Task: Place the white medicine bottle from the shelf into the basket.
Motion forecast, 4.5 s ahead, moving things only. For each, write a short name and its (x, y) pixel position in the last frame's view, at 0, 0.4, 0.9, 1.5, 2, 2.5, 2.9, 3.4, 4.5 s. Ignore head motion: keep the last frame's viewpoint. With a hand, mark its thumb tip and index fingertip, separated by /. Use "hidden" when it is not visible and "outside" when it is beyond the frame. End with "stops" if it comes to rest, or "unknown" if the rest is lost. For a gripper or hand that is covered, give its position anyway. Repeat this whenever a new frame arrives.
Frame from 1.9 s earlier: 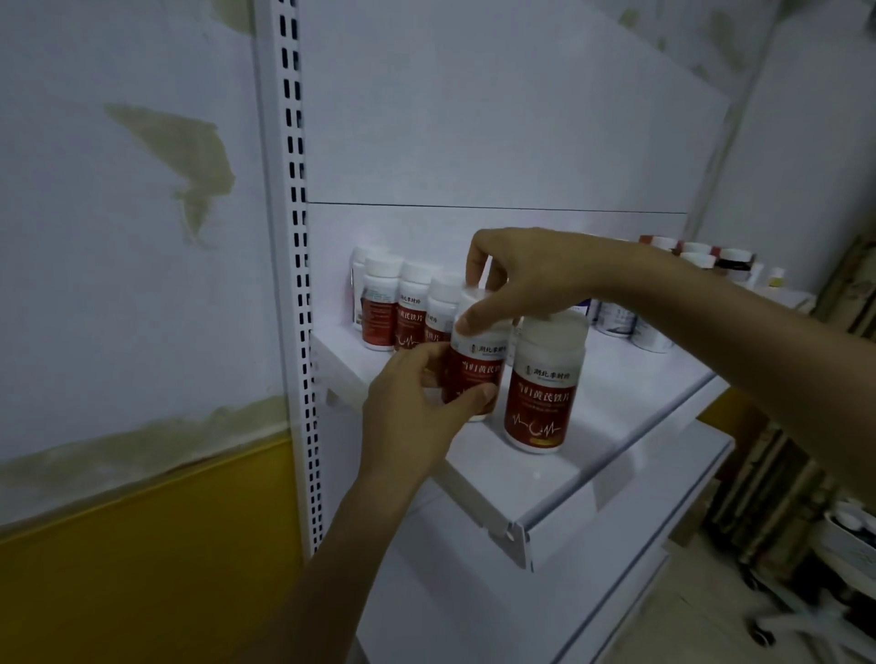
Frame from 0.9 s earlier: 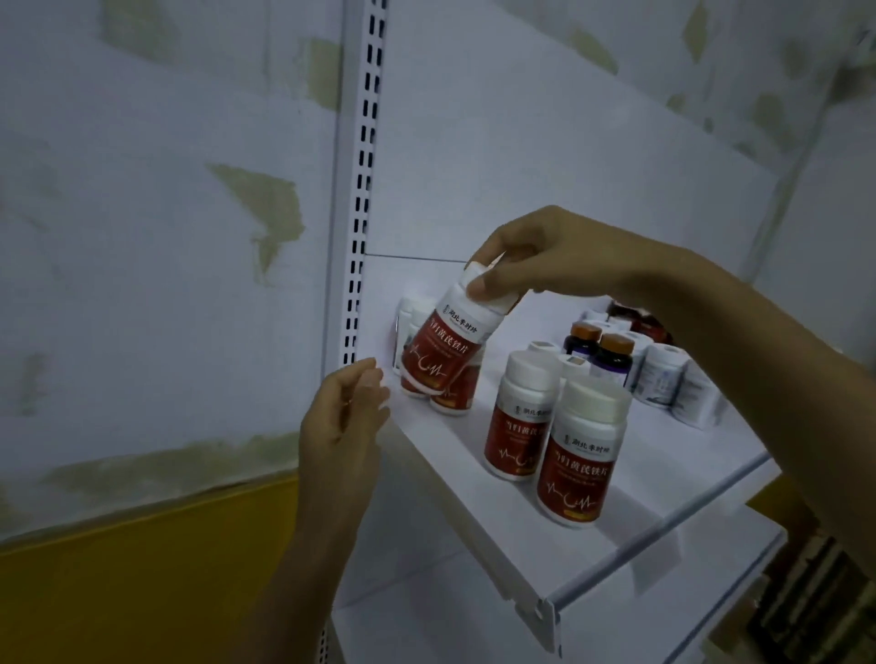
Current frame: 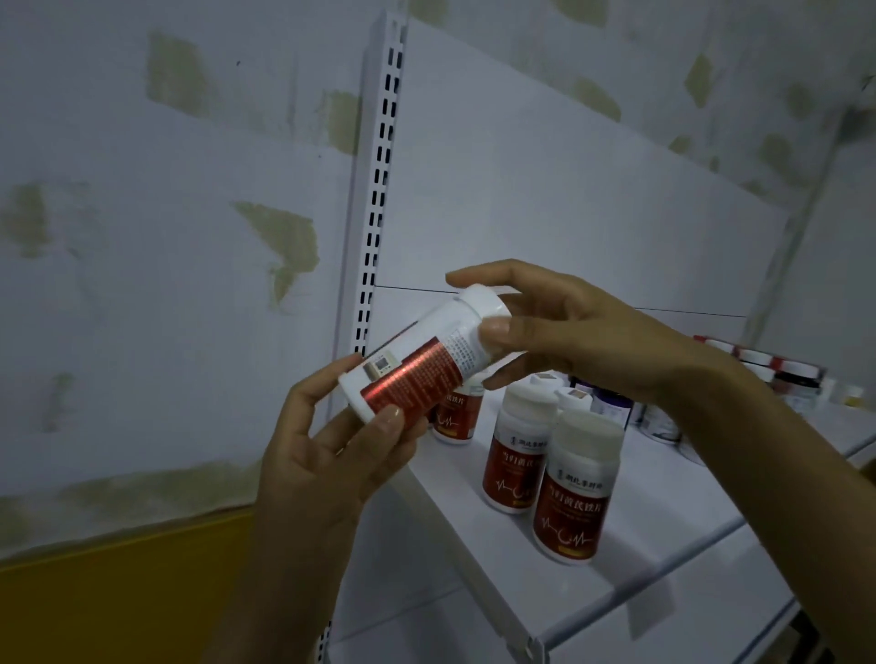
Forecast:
white medicine bottle with red label: (426, 360) (420, 360) (387, 357) (395, 374) (434, 382) (479, 419) stops
white medicine bottle with red label: (458, 408) (458, 408) (458, 408) (458, 408) (458, 408) (458, 408) (449, 393) (410, 349) (410, 366)
left hand: (426, 431)/(373, 360) (376, 405)/(376, 357) (358, 412)/(341, 366) (408, 432)/(360, 371) (443, 425)/(413, 384) (483, 455)/(469, 424) (462, 449)/(445, 408) (410, 384)/(376, 345) (381, 391)/(360, 324)
right hand: (486, 324)/(448, 286) (469, 320)/(438, 280) (443, 321)/(405, 288) (435, 319)/(418, 314) (443, 339)/(438, 320) (458, 361)/(486, 351) (446, 358)/(470, 361) (459, 336)/(436, 312) (485, 363)/(443, 305)

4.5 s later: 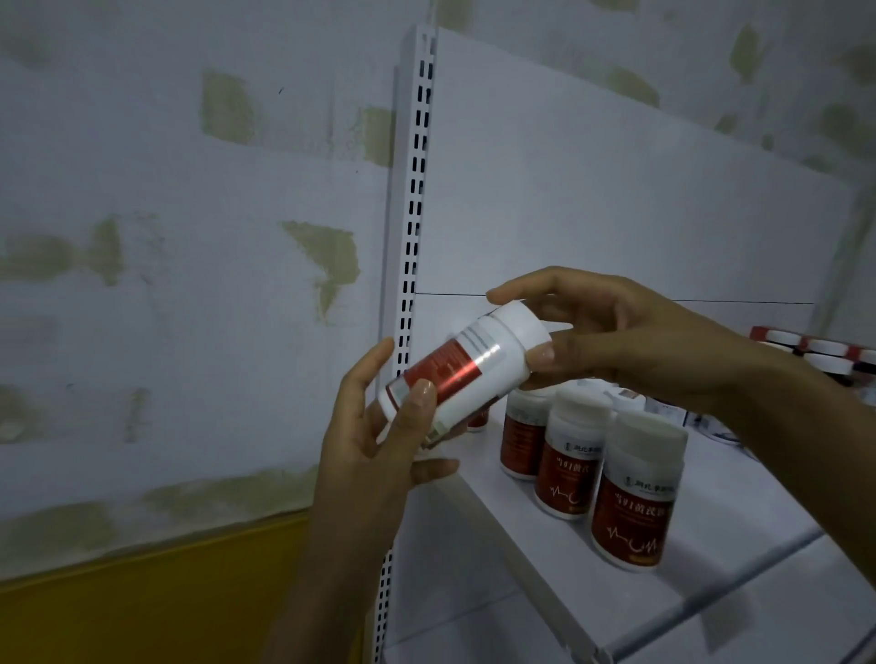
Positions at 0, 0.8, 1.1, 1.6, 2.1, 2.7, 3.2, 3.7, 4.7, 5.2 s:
white medicine bottle with red label: (463, 372) (431, 353) (424, 343) (477, 385) (482, 400) (482, 400) (482, 400) hidden hidden hidden
white medicine bottle with red label: (476, 415) (476, 415) (476, 415) (476, 415) (476, 415) (428, 343) (394, 345) (554, 337) outside outside
left hand: (434, 398)/(408, 332) (418, 396)/(402, 346) (406, 378)/(393, 335) (489, 423)/(471, 390) (487, 427)/(471, 400) (419, 382)/(391, 348) (398, 362)/(385, 323) (611, 367)/(504, 290) outside outside
right hand: (535, 367)/(488, 310) (494, 312)/(457, 295) (462, 307)/(449, 288) (478, 358)/(475, 334) (462, 346)/(487, 327) (438, 308)/(445, 289) (435, 312)/(445, 293) (610, 360)/(624, 271) unknown

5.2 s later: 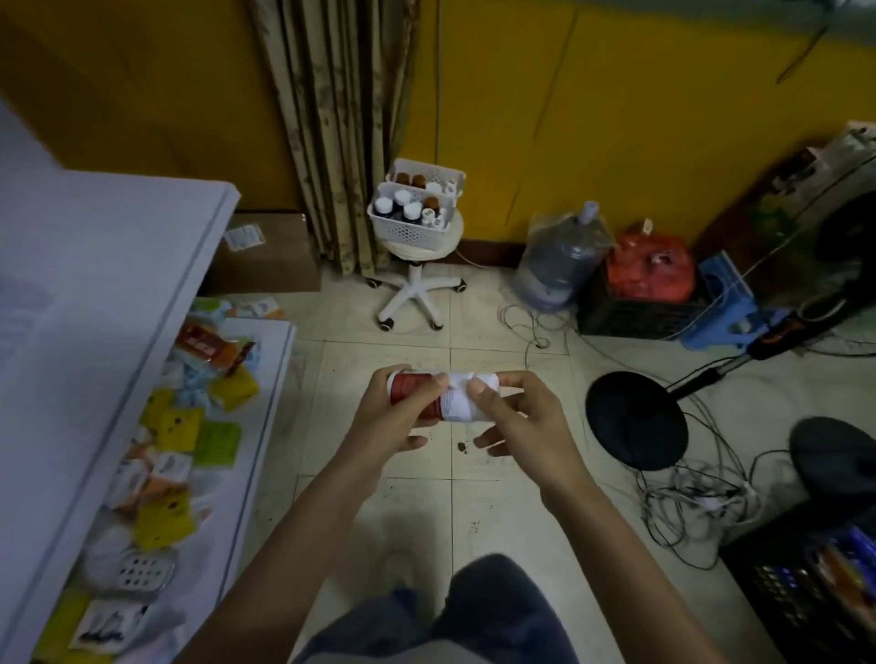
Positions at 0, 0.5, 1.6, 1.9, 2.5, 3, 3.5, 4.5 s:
white medicine bottle with red label: (442, 396) (478, 200) (447, 128) (435, 151) (438, 154) (449, 108) hidden hidden
left hand: (440, 369)/(422, 362) (474, 191)/(449, 201) (440, 137)/(429, 143) (450, 159)/(438, 166) (446, 168)/(428, 169) (412, 198)/(380, 187) (401, 378)/(337, 371) unknown
right hand: (474, 379)/(483, 380) (490, 203)/(496, 193) (448, 137)/(447, 129) (436, 163)/(429, 157) (439, 174)/(428, 167) (412, 184)/(378, 171) (390, 304)/(299, 283) unknown

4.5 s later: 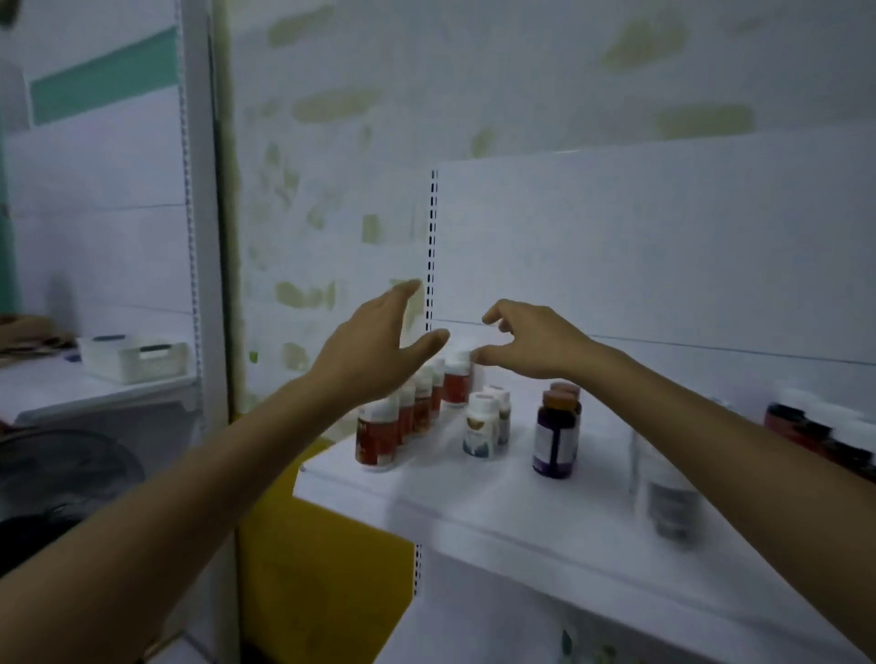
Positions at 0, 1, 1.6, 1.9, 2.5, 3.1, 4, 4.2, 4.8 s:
white medicine bottle with red label: (457, 379) (431, 299) (467, 260) (478, 340) (561, 474) (579, 506) hidden hidden hidden
left hand: (448, 330)/(418, 272) (416, 308)/(417, 285) (443, 297)/(435, 230) (427, 346)/(457, 316) (511, 451)/(522, 430) (529, 472)/(526, 484) unknown
right hand: (469, 355)/(482, 318) (430, 280)/(443, 278) (451, 243)/(487, 217) (454, 323)/(503, 277) (505, 428)/(566, 385) (541, 451)/(587, 427) unknown

